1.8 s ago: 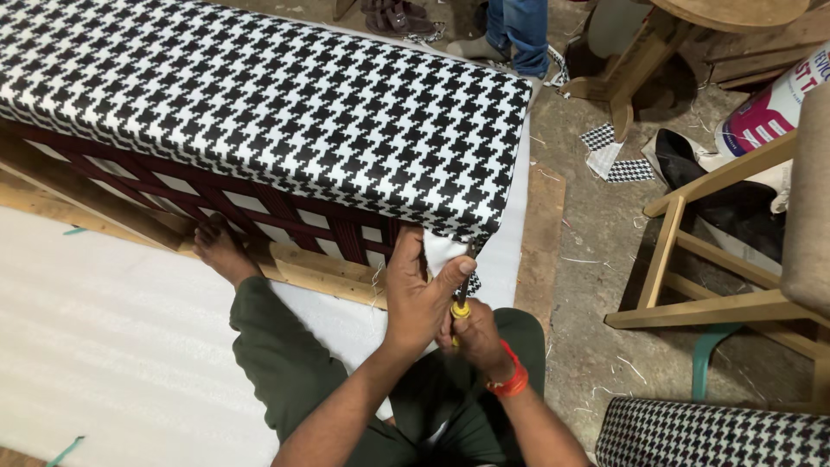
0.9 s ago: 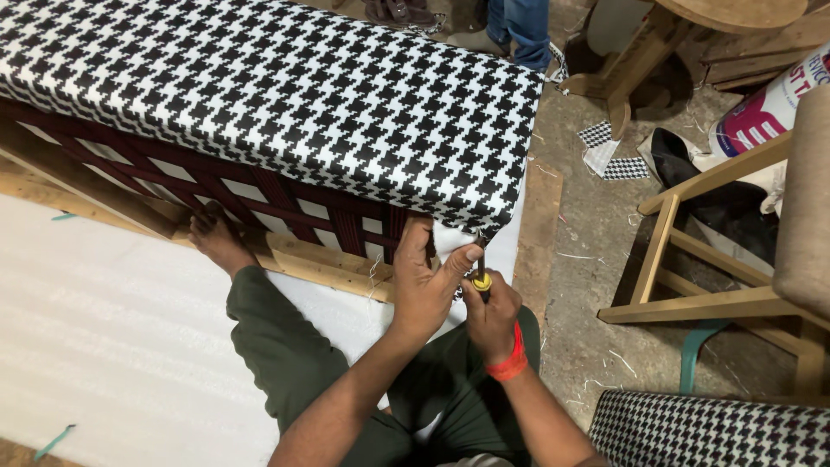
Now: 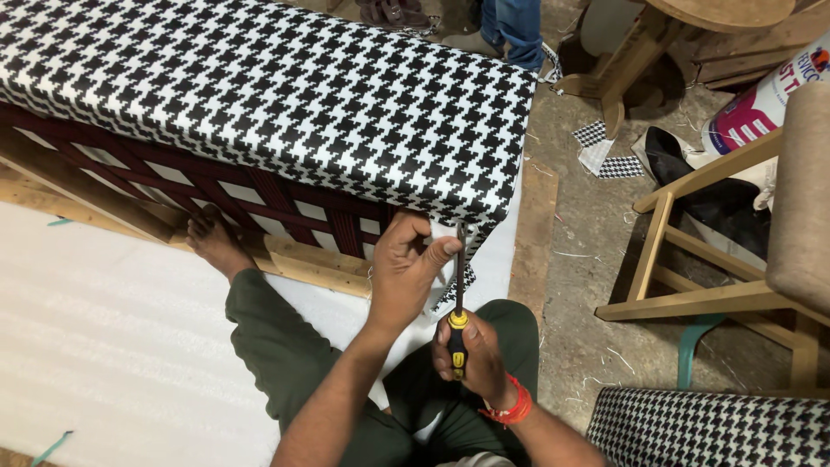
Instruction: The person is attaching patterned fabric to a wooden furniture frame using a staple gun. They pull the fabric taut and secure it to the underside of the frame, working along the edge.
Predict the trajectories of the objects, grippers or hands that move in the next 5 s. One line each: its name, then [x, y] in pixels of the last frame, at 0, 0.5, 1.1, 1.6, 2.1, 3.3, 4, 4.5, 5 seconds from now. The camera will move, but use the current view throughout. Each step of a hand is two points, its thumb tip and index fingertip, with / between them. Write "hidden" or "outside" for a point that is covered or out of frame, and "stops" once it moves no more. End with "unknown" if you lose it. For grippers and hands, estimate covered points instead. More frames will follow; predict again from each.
yellow and black screwdriver: [458, 317] [441, 329] [444, 294] [453, 310] [456, 297] [451, 308] [451, 291] [436, 294] [434, 302]
left hand: [457, 242]/[447, 244] [465, 253]/[445, 261] [462, 248]/[439, 261] [470, 246]/[446, 257] [460, 246]/[439, 263] [431, 226]/[440, 223] [426, 216]/[427, 221] [444, 232]/[435, 217] [438, 243]/[430, 226]
right hand: [474, 323]/[445, 339] [457, 337]/[425, 353] [444, 308]/[425, 306] [475, 305]/[422, 311] [465, 307]/[439, 315] [470, 317]/[444, 344] [466, 297]/[440, 324] [453, 299]/[429, 330] [449, 308]/[422, 336]

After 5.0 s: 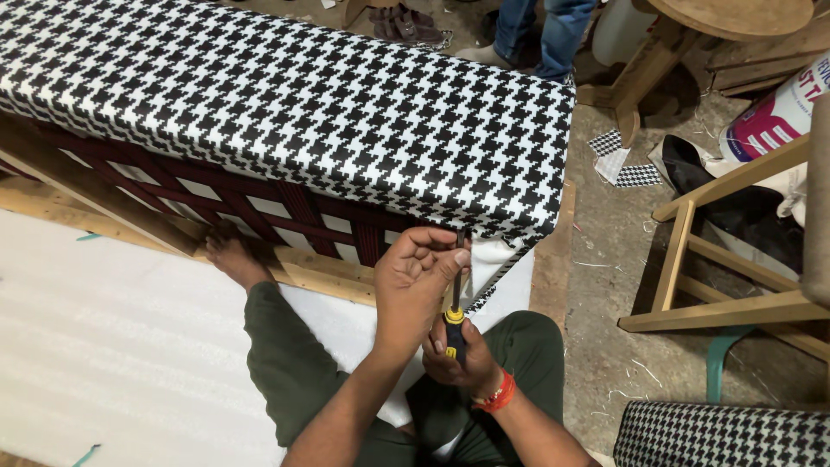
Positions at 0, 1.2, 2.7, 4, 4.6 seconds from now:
yellow and black screwdriver: [454, 314] [454, 322] [440, 323] [459, 311] [457, 312]
left hand: [460, 255]/[452, 238] [460, 263]/[453, 249] [453, 266]/[449, 264] [466, 264]/[455, 263] [468, 258]/[456, 261]
right hand: [470, 320]/[443, 348] [472, 327]/[444, 361] [452, 329]/[427, 354] [452, 310]/[436, 313] [473, 308]/[433, 321]

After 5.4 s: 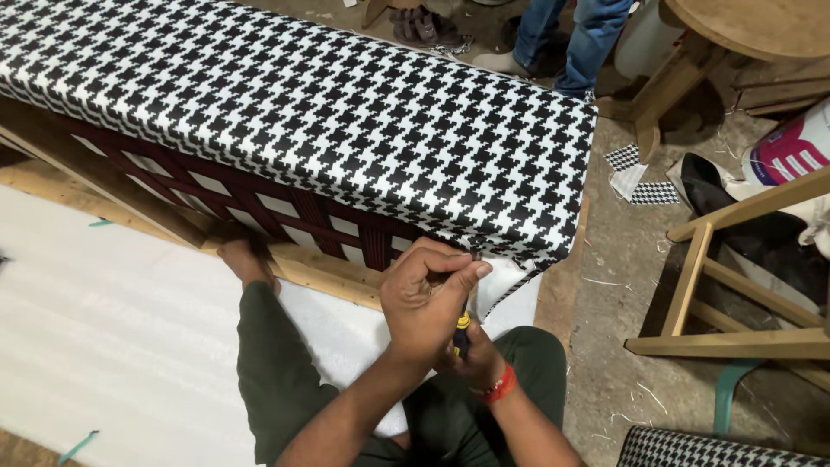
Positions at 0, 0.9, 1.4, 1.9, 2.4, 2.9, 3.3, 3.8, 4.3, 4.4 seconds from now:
yellow and black screwdriver: [463, 319] [462, 316] [449, 333] [439, 340] [444, 332] [451, 331] [448, 314] [456, 297] [456, 311] [457, 314]
left hand: [478, 264]/[463, 267] [474, 266]/[455, 257] [468, 267]/[465, 269] [456, 281]/[464, 274] [460, 281]/[463, 285] [462, 279]/[465, 279] [461, 273]/[466, 277] [466, 257]/[472, 263] [462, 258]/[466, 245] [463, 262]/[466, 248]
right hand: [479, 315]/[444, 336] [475, 320]/[446, 346] [462, 327]/[445, 371] [420, 357]/[411, 356] [406, 362]/[429, 293] [427, 338]/[430, 288] [438, 304]/[458, 266] [451, 302]/[472, 257] [471, 316]/[441, 340] [474, 319]/[445, 346]

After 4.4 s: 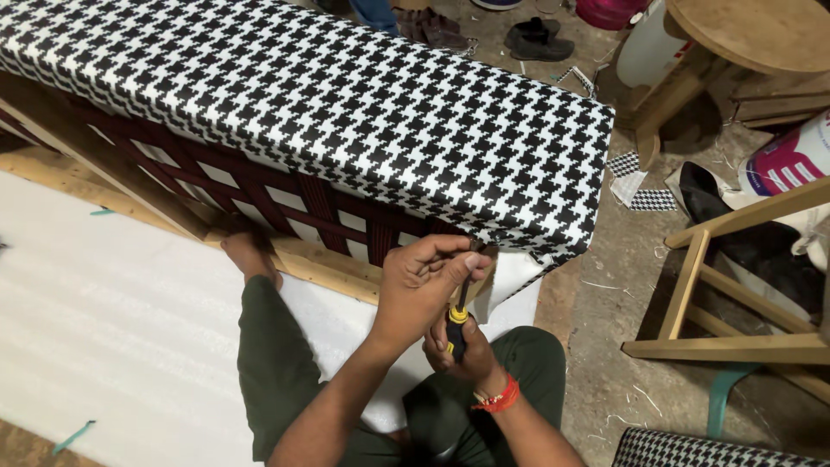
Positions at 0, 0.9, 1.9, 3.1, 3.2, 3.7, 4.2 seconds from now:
yellow and black screwdriver: [458, 313] [465, 339] [486, 310] [462, 324] [465, 320] [498, 339] [482, 323]
left hand: [467, 260]/[470, 246] [435, 233]/[442, 237] [460, 228]/[462, 215] [490, 261]/[484, 253] [487, 260]/[483, 252] [492, 238]/[480, 235] [476, 242]/[460, 237]
right hand: [475, 318]/[445, 344] [478, 351]/[455, 370] [497, 322]/[472, 335] [470, 315]/[454, 363] [475, 311]/[454, 351] [517, 350]/[482, 361] [500, 329]/[467, 343]

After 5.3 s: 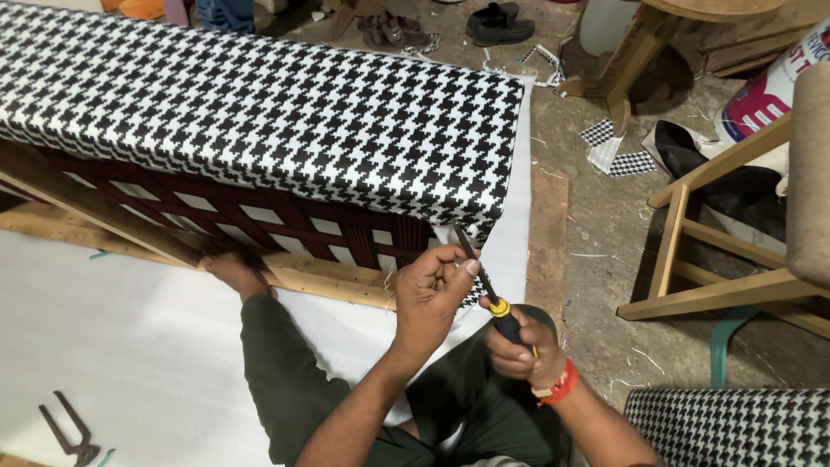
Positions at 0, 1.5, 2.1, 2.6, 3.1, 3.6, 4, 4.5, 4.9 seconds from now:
yellow and black screwdriver: [498, 305] [509, 284] [505, 295] [511, 288] [515, 290] [509, 301] [495, 314] [508, 311] [498, 302]
left hand: [472, 264]/[473, 259] [479, 243]/[488, 252] [478, 251]/[483, 252] [484, 243]/[485, 249] [488, 243]/[481, 258] [488, 251]/[486, 261] [479, 271]/[483, 277] [448, 230]/[439, 229] [449, 233]/[443, 229]
right hand: [507, 341]/[485, 312] [504, 306]/[509, 268] [504, 328]/[499, 283] [521, 324]/[504, 280] [521, 308]/[525, 289] [528, 306]/[495, 318] [518, 323]/[485, 324] [516, 330]/[501, 309] [504, 319]/[489, 299]

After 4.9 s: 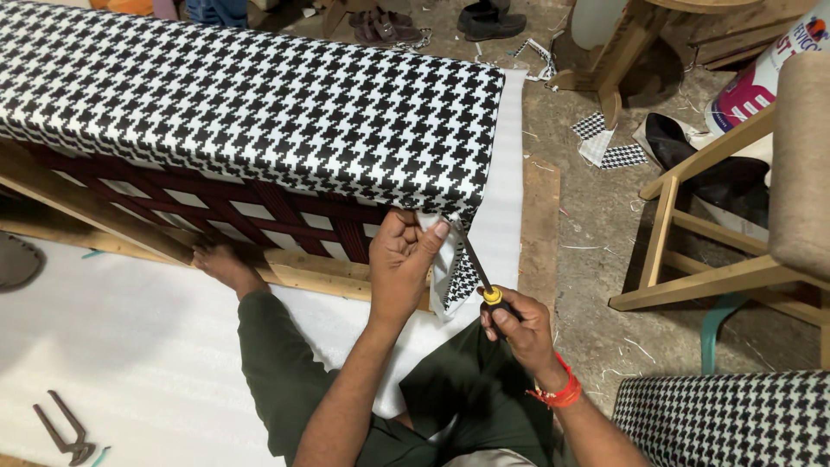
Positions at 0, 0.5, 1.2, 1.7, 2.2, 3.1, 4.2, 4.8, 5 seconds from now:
yellow and black screwdriver: [492, 294] [499, 294] [479, 292] [491, 295] [495, 246] [504, 283] [524, 286] [549, 300] [536, 314]
left hand: [440, 226]/[435, 222] [448, 238]/[416, 236] [474, 247]/[463, 243] [475, 243]/[463, 251] [470, 236]/[457, 249] [446, 234]/[434, 230] [455, 224]/[440, 216] [452, 194]/[451, 183] [450, 202]/[442, 194]
right hand: [498, 311]/[483, 292] [500, 306]/[485, 285] [482, 307]/[468, 287] [516, 312]/[475, 294] [487, 254]/[499, 232] [505, 294]/[507, 271] [522, 310]/[517, 286] [550, 325]/[540, 299] [548, 339]/[535, 317]

